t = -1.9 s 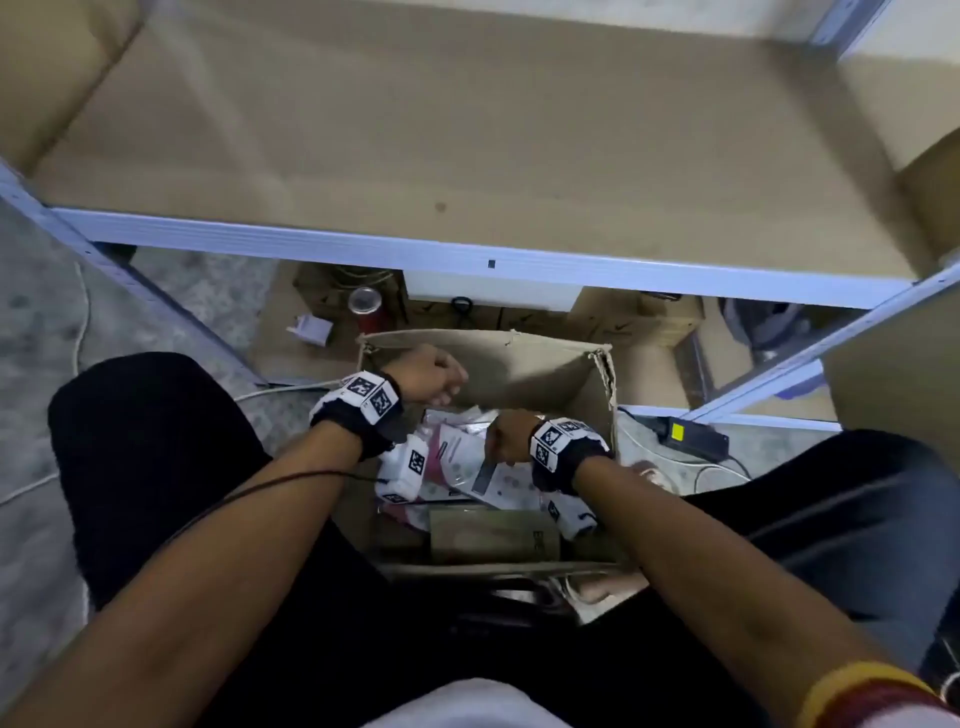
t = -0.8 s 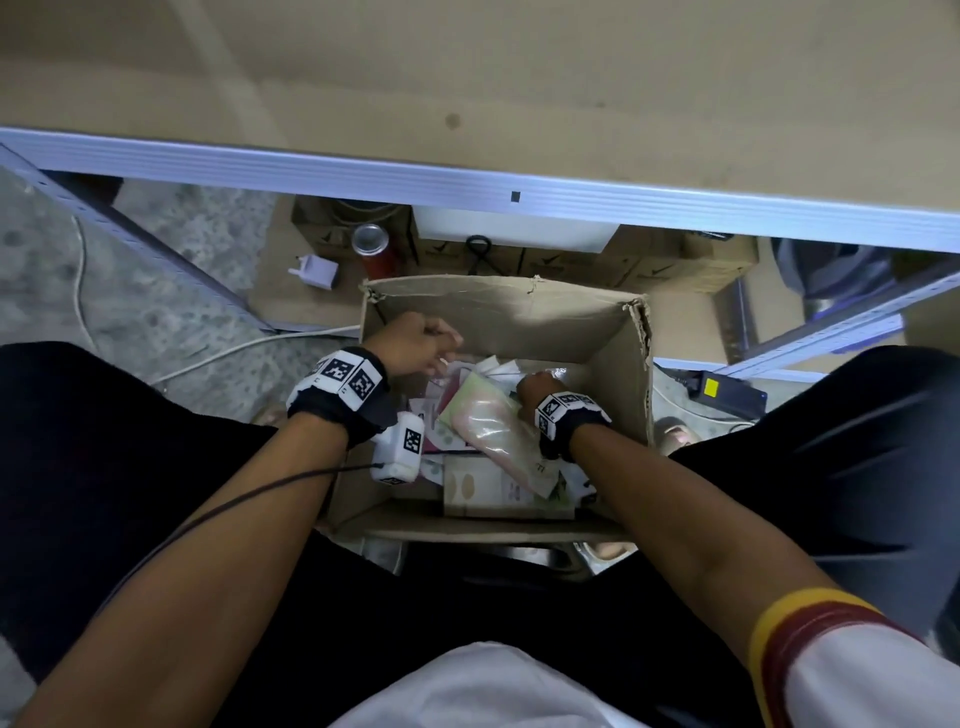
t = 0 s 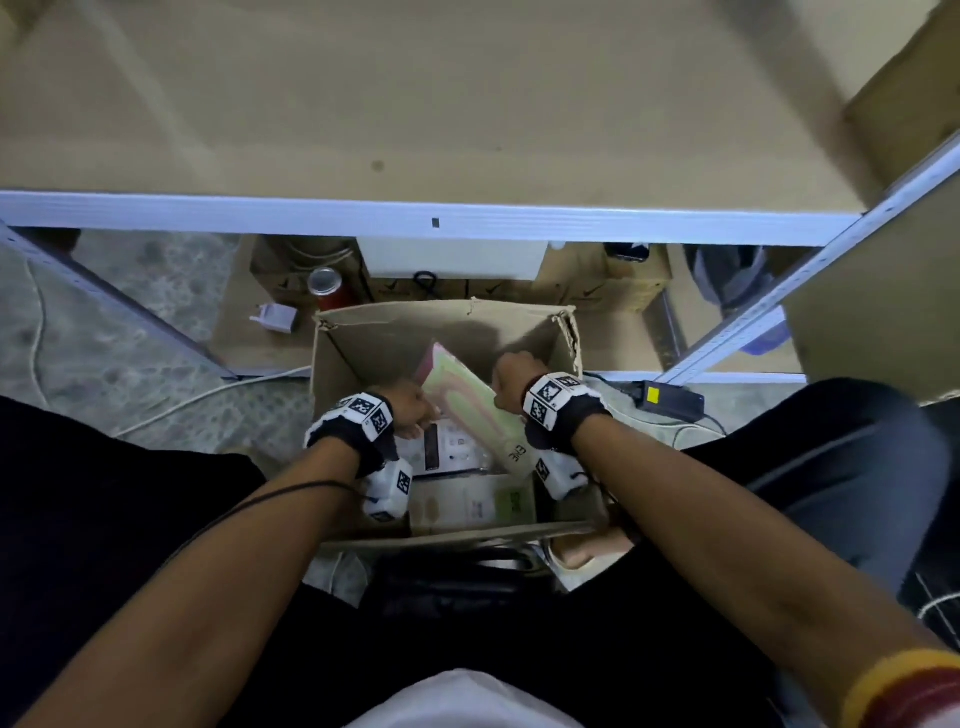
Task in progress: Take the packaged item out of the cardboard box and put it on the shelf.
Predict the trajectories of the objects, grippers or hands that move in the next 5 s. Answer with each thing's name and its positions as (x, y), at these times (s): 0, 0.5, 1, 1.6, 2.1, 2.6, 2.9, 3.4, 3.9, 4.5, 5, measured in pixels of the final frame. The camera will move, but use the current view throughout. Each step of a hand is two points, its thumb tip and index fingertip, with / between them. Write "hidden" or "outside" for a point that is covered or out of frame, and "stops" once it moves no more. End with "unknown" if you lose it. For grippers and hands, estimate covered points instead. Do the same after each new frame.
pink and green sock packet: (477, 408) (467, 356) (467, 341) (470, 342) (473, 343) (472, 344) (469, 340) (471, 348) (550, 319) (439, 97) (332, 47)
white packet with green label and beige ovals: (473, 503) (473, 503) (495, 498) (482, 508) (438, 449) (437, 453) (442, 471) (456, 449) (410, 339) (287, 97) (230, 55)
left hand: (434, 411)/(431, 421) (474, 467)/(472, 460) (478, 496)/(484, 477) (471, 496)/(480, 462) (418, 428)/(422, 417) (416, 426)/(421, 419) (430, 449)/(428, 443) (446, 421)/(448, 417) (381, 301)/(372, 305) (230, 49)/(228, 41) (202, 60)/(197, 25)
right hand: (498, 396)/(502, 395) (505, 344)/(500, 346) (509, 330)/(503, 331) (514, 329)/(506, 330) (512, 330)/(507, 330) (501, 333)/(500, 331) (498, 325)/(494, 323) (506, 328)/(498, 332) (558, 273)/(558, 273) (488, 89)/(487, 97) (371, 45)/(383, 50)

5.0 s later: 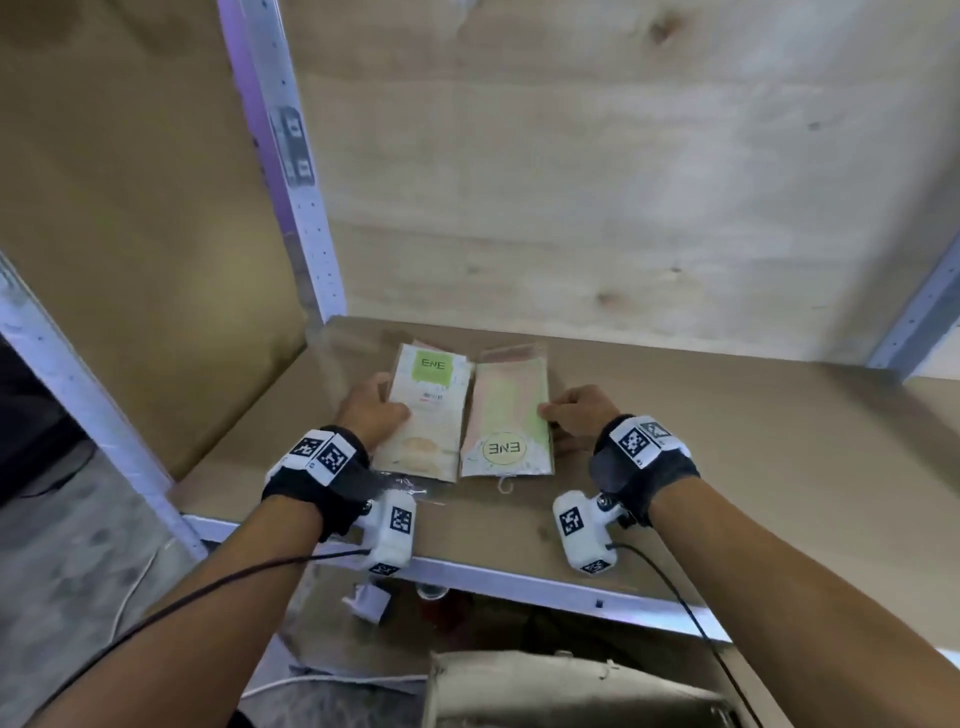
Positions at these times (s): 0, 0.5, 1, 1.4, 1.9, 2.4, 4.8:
pink and green sock packet: (507, 413) (444, 379) (443, 390) stops
white packet with green label and beige ovals: (425, 410) (379, 371) (369, 380) stops
left hand: (402, 412)/(404, 385) (351, 371)/(355, 362) (377, 391)/(380, 378) (486, 629)/(506, 620) outside outside outside
right hand: (537, 409)/(548, 416) (476, 376)/(486, 371) (503, 420)/(504, 429) (663, 680)/(658, 685) outside outside outside

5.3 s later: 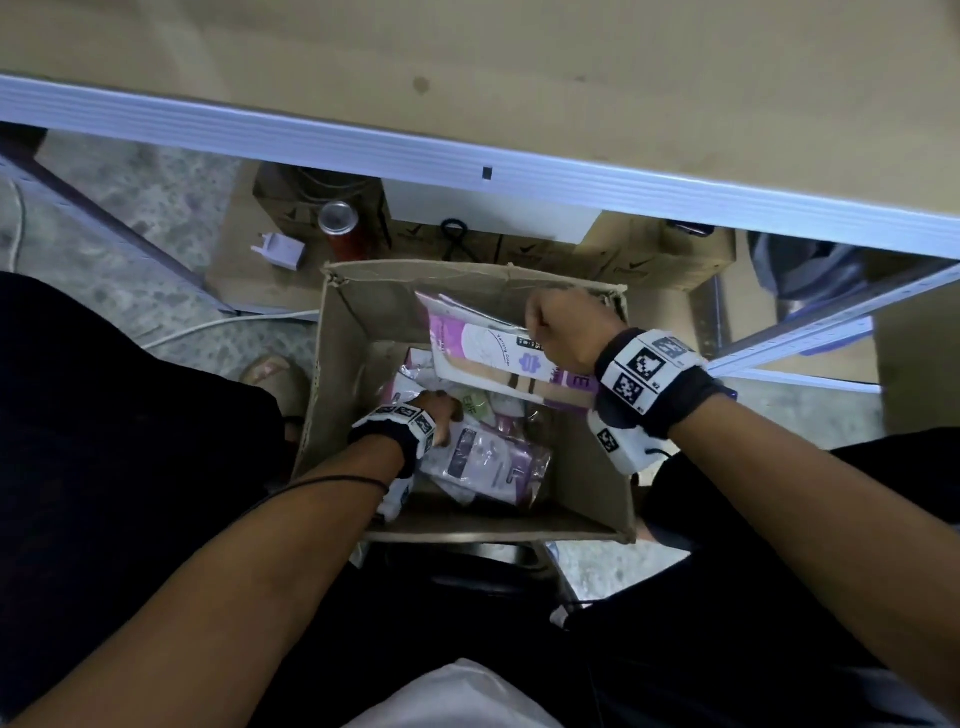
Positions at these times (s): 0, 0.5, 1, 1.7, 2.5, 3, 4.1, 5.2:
purple and tan sock packets: (507, 357) (515, 360) (514, 362) (517, 351) (528, 369) (674, 126) outside outside
white and purple packets with black stripe: (483, 459) (471, 474) (460, 442) (442, 472) (455, 479) (286, 183) outside outside
left hand: (442, 436)/(458, 412) (442, 457)/(446, 436) (441, 382)/(438, 379) (418, 410)/(425, 400) (429, 351)/(436, 351) outside outside outside
right hand: (553, 327)/(535, 337) (558, 337)/(544, 345) (555, 341)/(544, 347) (563, 319)/(545, 328) (578, 293)/(560, 308) (741, 48)/(750, 41) outside (431, 133)/(424, 143)

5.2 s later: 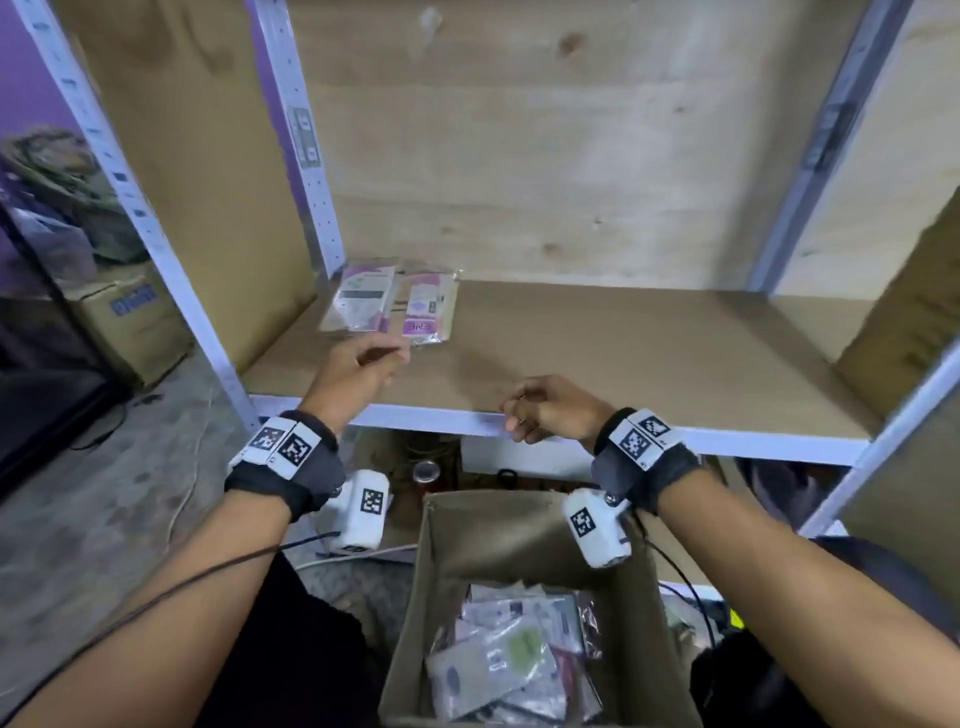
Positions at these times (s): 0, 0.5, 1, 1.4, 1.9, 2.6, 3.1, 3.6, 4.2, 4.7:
white packet with green label and lilac ovals: (489, 666) (489, 666) (489, 666) (489, 666) (489, 666) (489, 666) (518, 676) (524, 673) (548, 604) (551, 536)
left hand: (405, 357)/(411, 346) (506, 528)/(507, 545) (495, 563)/(501, 574) (483, 575)/(486, 586) (475, 565)/(484, 580) (481, 570)/(485, 583) (482, 571)/(483, 592) (492, 570)/(493, 591) (500, 586)/(501, 595) (522, 646)/(517, 651)
right hand: (510, 407)/(507, 411) (597, 546)/(594, 553) (552, 568)/(546, 573) (523, 606)/(516, 609) (526, 618)/(519, 607) (557, 660)/(544, 623) (558, 662)/(558, 637) (552, 653)/(557, 630) (585, 604)/(586, 607) (597, 523)/(592, 527)

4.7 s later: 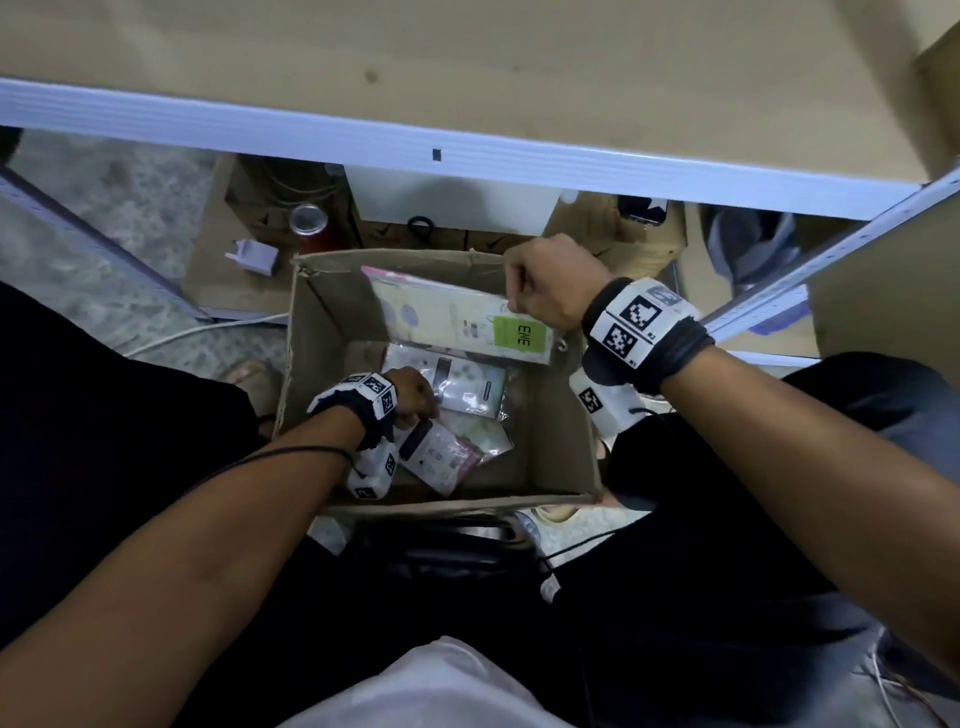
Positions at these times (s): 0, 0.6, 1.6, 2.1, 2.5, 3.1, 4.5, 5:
white packet with green label and lilac ovals: (462, 317) (485, 280) (459, 263) (454, 265) (456, 272) (449, 297) outside outside
teal and white packets: (450, 381) (455, 382) (420, 445) (426, 447) (421, 455) (439, 437) outside outside
left hand: (435, 414)/(431, 416) (441, 369)/(436, 327) (403, 400)/(405, 406) (398, 401)/(409, 398) (391, 415)/(395, 411) (416, 399)/(420, 403) outside outside
right hand: (525, 297)/(517, 304) (529, 280)/(525, 284) (525, 267)/(517, 266) (522, 269)/(514, 268) (522, 272)/(512, 273) (513, 257)/(500, 266) outside outside

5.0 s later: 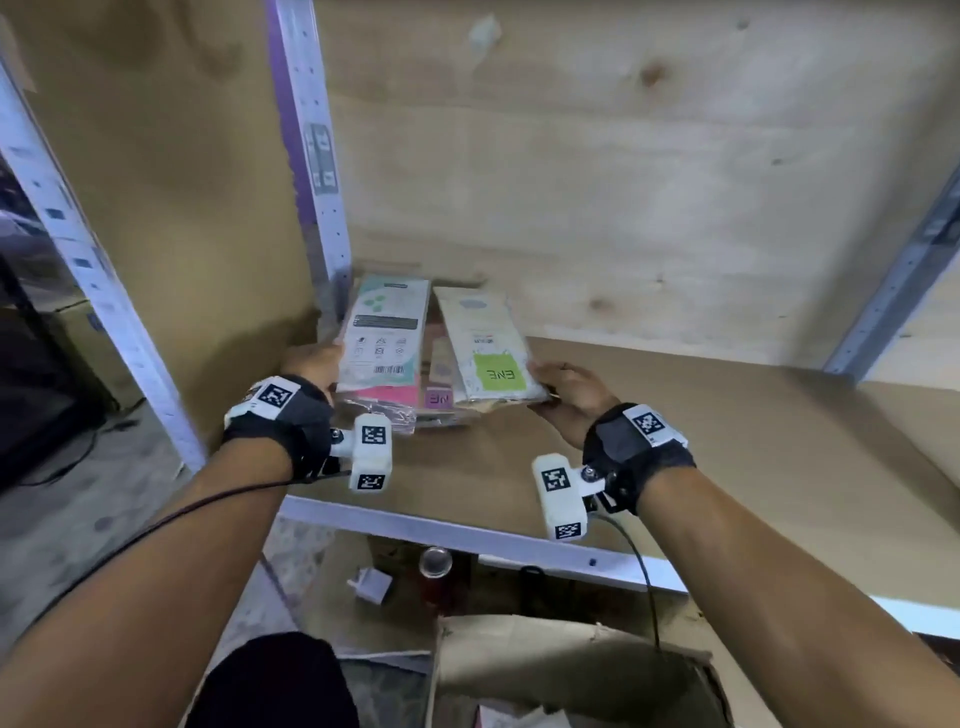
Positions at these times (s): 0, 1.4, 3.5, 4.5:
white packet with green label and lilac ovals: (485, 345) (448, 381) hidden hidden
teal and white packets: (384, 336) (370, 365) hidden hidden
pale cream packets with green label: (533, 719) (533, 719) (533, 719) outside
left hand: (343, 341)/(340, 351) (428, 434)/(428, 445) outside outside/(516, 716)
right hand: (528, 373)/(520, 370) (542, 508)/(534, 509) outside outside

